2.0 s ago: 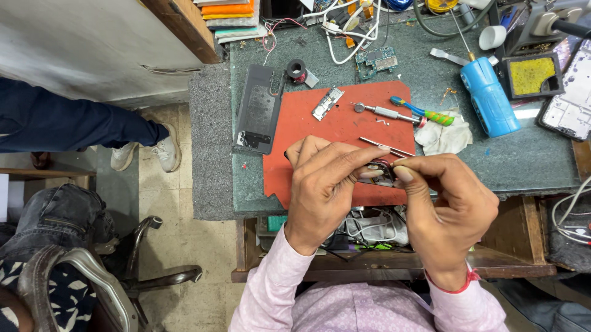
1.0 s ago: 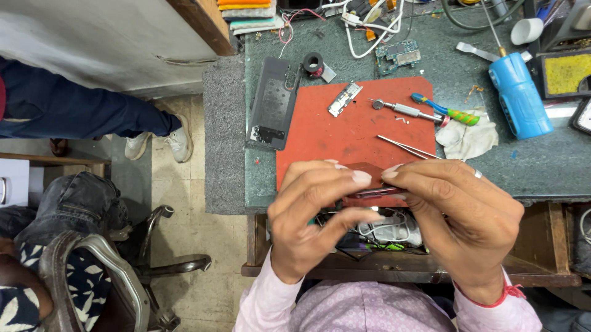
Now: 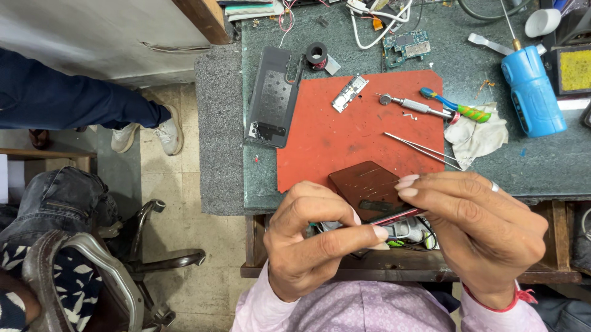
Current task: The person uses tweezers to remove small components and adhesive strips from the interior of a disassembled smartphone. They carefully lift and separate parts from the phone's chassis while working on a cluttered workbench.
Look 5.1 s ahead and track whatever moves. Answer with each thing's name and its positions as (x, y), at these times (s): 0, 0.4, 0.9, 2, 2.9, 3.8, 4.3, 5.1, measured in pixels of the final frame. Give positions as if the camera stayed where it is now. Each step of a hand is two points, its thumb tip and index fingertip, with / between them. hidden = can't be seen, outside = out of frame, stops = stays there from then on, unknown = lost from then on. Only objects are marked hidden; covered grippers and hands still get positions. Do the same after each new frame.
opened smartphone with exposed battery: (375, 194) (381, 201) (382, 204) (375, 250) (378, 271) stops
left hand: (375, 246)/(381, 231) (392, 263)/(396, 249) (401, 271)/(404, 257) (380, 224)/(381, 208) (385, 242)/(384, 233) (388, 248)/(383, 236) (394, 252)/(391, 231) (396, 257)/(390, 234)
right hand: (418, 194)/(416, 185) (431, 205)/(425, 196) (432, 211)/(427, 203) (410, 234)/(411, 219) (406, 245)/(399, 226) (403, 253)/(397, 236) (407, 239)/(394, 222) (398, 238)/(397, 231)

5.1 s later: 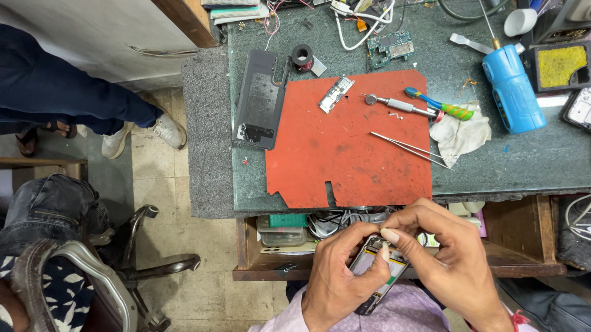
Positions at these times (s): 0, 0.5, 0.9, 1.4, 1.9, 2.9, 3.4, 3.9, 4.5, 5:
opened smartphone with exposed battery: (374, 274) (378, 279) (380, 281) (380, 286) (381, 288) (386, 296) (386, 288) (377, 266) (386, 258) (387, 252)
left hand: (388, 255)/(381, 233) (390, 260)/(385, 239) (392, 262)/(387, 242) (390, 270)/(384, 249) (393, 272)/(388, 249) (397, 294)/(397, 269) (397, 290)/(399, 246) (376, 255)/(372, 215) (383, 247)/(378, 206) (384, 240)/(378, 199)
right hand: (389, 236)/(389, 229) (392, 243)/(388, 237) (393, 246)/(389, 238) (407, 255)/(402, 240) (411, 264)/(406, 245) (413, 285)/(416, 268) (418, 261)/(417, 249) (399, 254)/(403, 240) (398, 243)/(398, 229) (402, 236)/(400, 223)

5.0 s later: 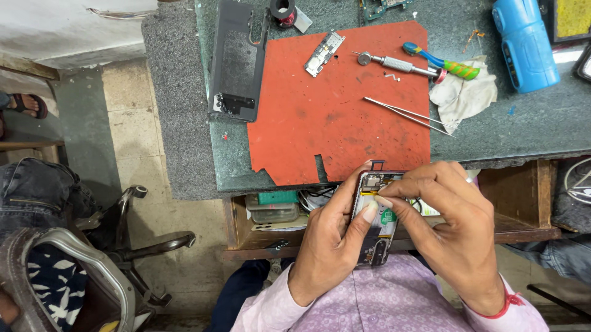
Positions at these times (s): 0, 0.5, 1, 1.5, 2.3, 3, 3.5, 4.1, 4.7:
opened smartphone with exposed battery: (376, 219) (380, 216) (376, 215) (382, 216) (378, 212) (336, 170) (326, 139) stops
metal tweezers: (407, 114) (407, 114) (407, 114) (407, 114) (407, 114) (407, 114) (425, 95) (450, 91) (432, 101)
left hand: (373, 207)/(367, 164) (374, 205)/(368, 160) (379, 208)/(376, 162) (377, 206)/(371, 161) (371, 200)/(367, 156) (329, 161)/(330, 115) (341, 152)/(341, 106) (342, 156)/(339, 116) (350, 159)/(335, 113)
right hand: (392, 202)/(390, 188) (389, 205)/(379, 185) (385, 200)/(384, 189) (391, 205)/(382, 184) (399, 213)/(376, 190) (425, 149)/(422, 120) (450, 117)/(439, 95) (419, 109)/(421, 89) (412, 105)/(404, 86)

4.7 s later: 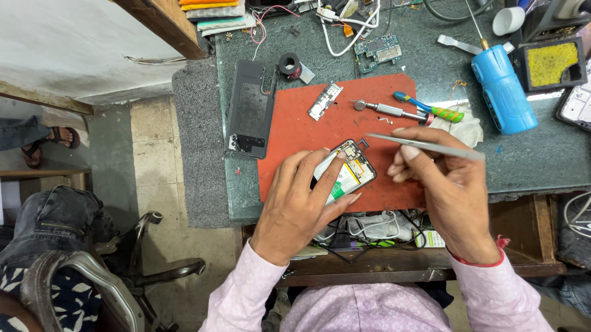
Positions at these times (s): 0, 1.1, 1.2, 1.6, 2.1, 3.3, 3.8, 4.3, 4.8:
metal tweezers: (426, 146) (409, 161) (409, 162) (409, 163) (409, 164) (412, 166) (444, 174) (421, 211) (399, 220)
left hand: (353, 198)/(338, 158) (354, 208)/(345, 164) (355, 206)/(345, 164) (354, 205)/(344, 165) (356, 203)/(345, 160) (355, 203)/(353, 160) (356, 202)/(356, 164) (356, 202)/(359, 174) (358, 203)/(359, 173)
right hand: (407, 151)/(399, 133) (410, 168)/(392, 157) (407, 166)/(390, 159) (411, 170)/(387, 159) (394, 168)/(384, 159) (397, 168)/(389, 162) (431, 170)/(434, 165) (419, 209)/(414, 184) (387, 208)/(391, 196)

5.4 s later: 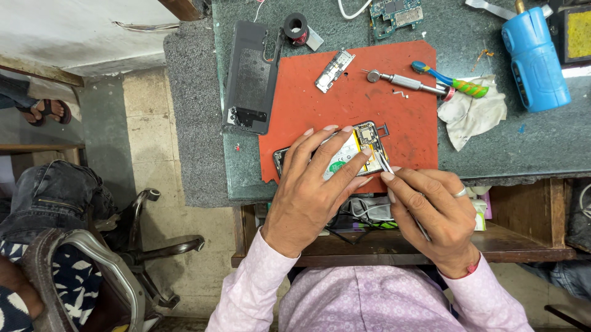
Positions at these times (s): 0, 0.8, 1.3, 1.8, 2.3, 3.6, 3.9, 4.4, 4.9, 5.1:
metal tweezers: (404, 197) (402, 195) (400, 195) (395, 193) (396, 187) (398, 191) (394, 188) (390, 185) stops
left hand: (365, 182)/(368, 152) (365, 183)/(366, 150) (356, 168)/(355, 134) (363, 154)/(354, 124) (360, 141)/(350, 130) (357, 141)/(351, 129) (355, 143)/(352, 127) (361, 137)/(352, 128) (360, 151)/(353, 123) (356, 151)/(355, 121)
right hand: (394, 189)/(390, 173) (388, 187)/(381, 171) (380, 190)/(381, 172) (381, 187)/(384, 167) (378, 182)/(385, 162) (383, 181)/(384, 163) (380, 180)/(379, 162) (366, 184)/(368, 162) stops

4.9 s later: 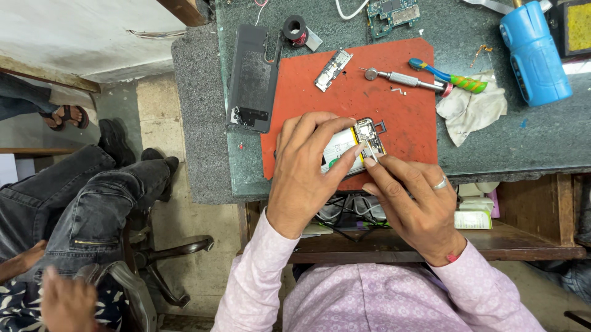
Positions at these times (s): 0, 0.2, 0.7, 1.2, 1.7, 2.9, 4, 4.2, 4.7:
metal tweezers: (389, 183) (388, 182) (388, 184) (394, 186) (399, 176) (395, 171) stops
left hand: (357, 149)/(350, 122) (353, 149)/(351, 121) (356, 153)/(350, 123) (353, 157)/(349, 124) (359, 152)/(352, 123) (355, 157)/(343, 129) (350, 159)/(339, 123) (354, 153)/(343, 124) (351, 149)/(343, 125)
right hand: (365, 185)/(369, 159) (366, 184)/(369, 159) (364, 186)/(370, 161) (374, 187)/(375, 167) (382, 183)/(385, 164) (375, 170)/(381, 150) stops

